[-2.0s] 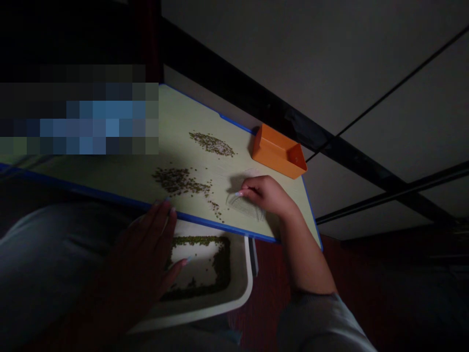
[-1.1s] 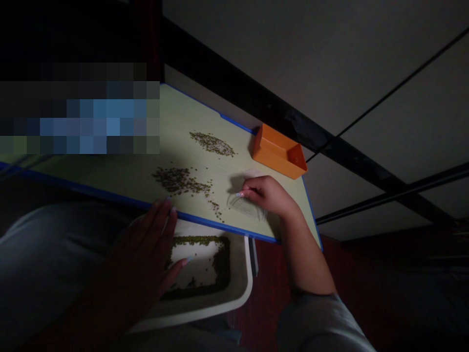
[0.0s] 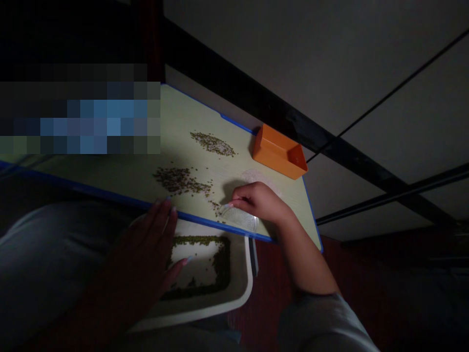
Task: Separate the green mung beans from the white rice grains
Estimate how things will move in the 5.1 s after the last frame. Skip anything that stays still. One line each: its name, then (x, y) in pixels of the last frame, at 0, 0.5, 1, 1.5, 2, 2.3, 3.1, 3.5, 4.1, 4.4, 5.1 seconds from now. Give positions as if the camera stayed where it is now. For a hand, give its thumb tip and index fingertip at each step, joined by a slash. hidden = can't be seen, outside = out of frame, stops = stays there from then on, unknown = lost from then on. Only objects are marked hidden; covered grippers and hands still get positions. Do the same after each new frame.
right hand: (228, 206)/(239, 210) (232, 204)/(244, 208) (238, 203)/(248, 208) (236, 202)/(247, 207) (230, 205)/(243, 209) (230, 204)/(241, 208) (233, 203)/(244, 208) (229, 204)/(241, 209) (228, 206)/(240, 210) (225, 205)/(236, 210) (226, 201)/(237, 207)

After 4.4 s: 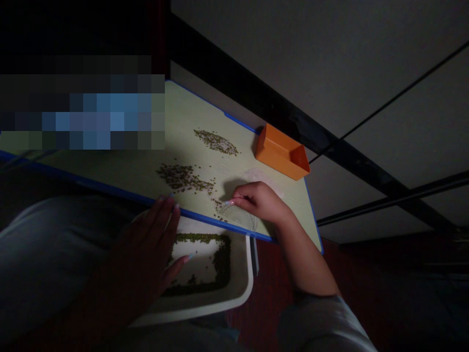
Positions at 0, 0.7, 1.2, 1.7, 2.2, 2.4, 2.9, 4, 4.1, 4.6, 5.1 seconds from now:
clear plastic protractor: (237, 214) (235, 212) (231, 211) (228, 213) (232, 206) (237, 204) (242, 205) (246, 192) (243, 193) (244, 203) (249, 212)
right hand: (227, 203)/(239, 208) (229, 200)/(239, 205) (222, 201)/(231, 204) (218, 205)/(226, 208) (225, 194)/(233, 200) (232, 191)/(239, 197) (236, 193)/(241, 197) (242, 180)/(246, 180) (236, 182)/(242, 181) (233, 192)/(237, 193) (237, 201)/(244, 205)

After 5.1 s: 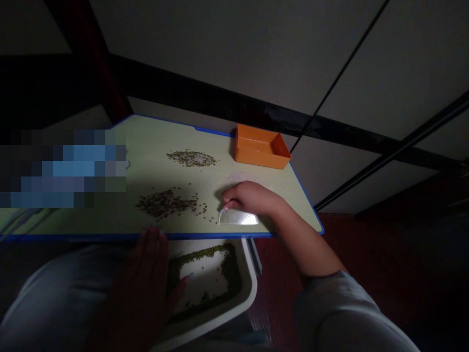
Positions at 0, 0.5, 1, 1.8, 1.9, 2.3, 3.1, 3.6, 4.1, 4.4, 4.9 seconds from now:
clear plastic protractor: (237, 216) (235, 215) (231, 214) (233, 213) (232, 214) (232, 215) (234, 213) (229, 216) (230, 214) (228, 218) (227, 217)

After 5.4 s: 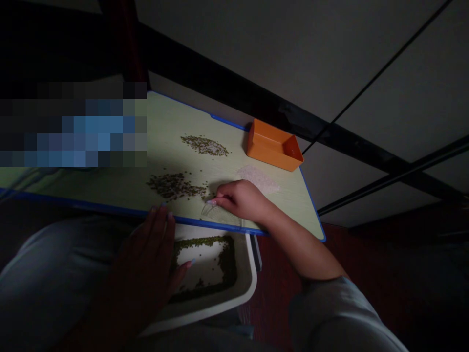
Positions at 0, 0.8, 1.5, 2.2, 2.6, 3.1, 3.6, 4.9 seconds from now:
clear plastic protractor: (222, 212) (226, 208) (239, 204) (240, 195) (245, 194) (247, 190) (241, 186) (247, 178)
right hand: (211, 202)/(223, 207) (220, 196)/(228, 198) (233, 192)/(238, 191) (235, 184)/(239, 183) (241, 182)/(246, 185) (242, 180)/(248, 180) (238, 176)/(242, 178) (243, 167)/(248, 175)

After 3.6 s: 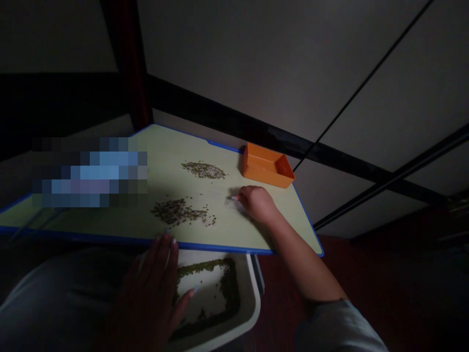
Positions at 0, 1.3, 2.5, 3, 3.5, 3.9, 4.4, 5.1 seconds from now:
clear plastic protractor: (240, 206) (245, 198) (205, 211) (224, 219) (238, 220) (256, 227) (251, 221) (252, 227)
right hand: (236, 197)/(240, 198) (240, 188)/(246, 195) (194, 205)/(204, 205) (215, 213)/(223, 215) (230, 214)/(238, 217) (245, 221)/(256, 222) (244, 214)/(246, 216) (244, 218)/(248, 222)

